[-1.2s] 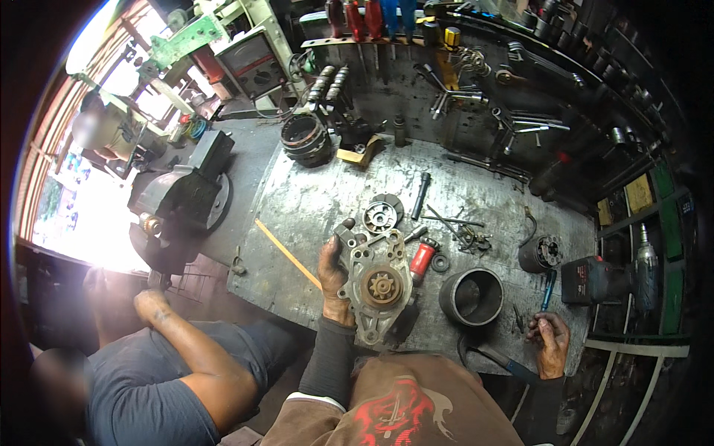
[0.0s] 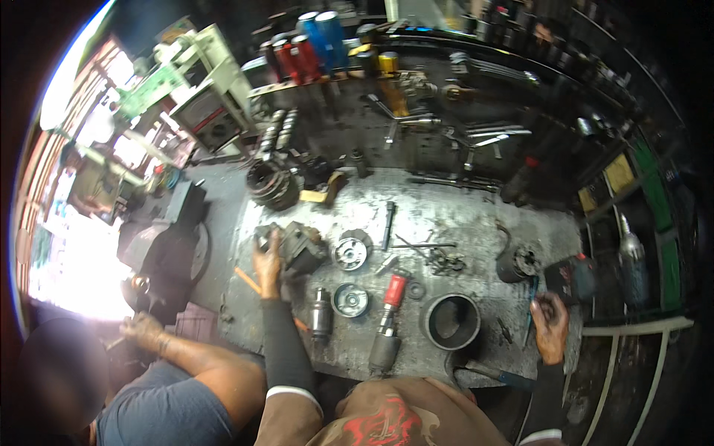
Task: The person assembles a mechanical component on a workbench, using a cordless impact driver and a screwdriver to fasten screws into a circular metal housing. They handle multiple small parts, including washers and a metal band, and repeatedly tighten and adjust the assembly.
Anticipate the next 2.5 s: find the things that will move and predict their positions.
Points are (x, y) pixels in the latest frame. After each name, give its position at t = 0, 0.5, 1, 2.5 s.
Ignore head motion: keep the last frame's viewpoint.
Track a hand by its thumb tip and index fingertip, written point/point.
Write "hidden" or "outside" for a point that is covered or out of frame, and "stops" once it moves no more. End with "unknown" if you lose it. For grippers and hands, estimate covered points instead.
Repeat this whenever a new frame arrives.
dark cylindrical motor body with brush holder and cable: (518, 264) (516, 261) (535, 267) (523, 267)
left hand: (273, 232)/(257, 233) (288, 312)/(278, 303) (335, 320)/(326, 306) (304, 336)/(294, 327)
right hand: (532, 303)/(535, 298) (508, 274)/(533, 240) (562, 281)/(561, 262) (522, 263)/(549, 239)

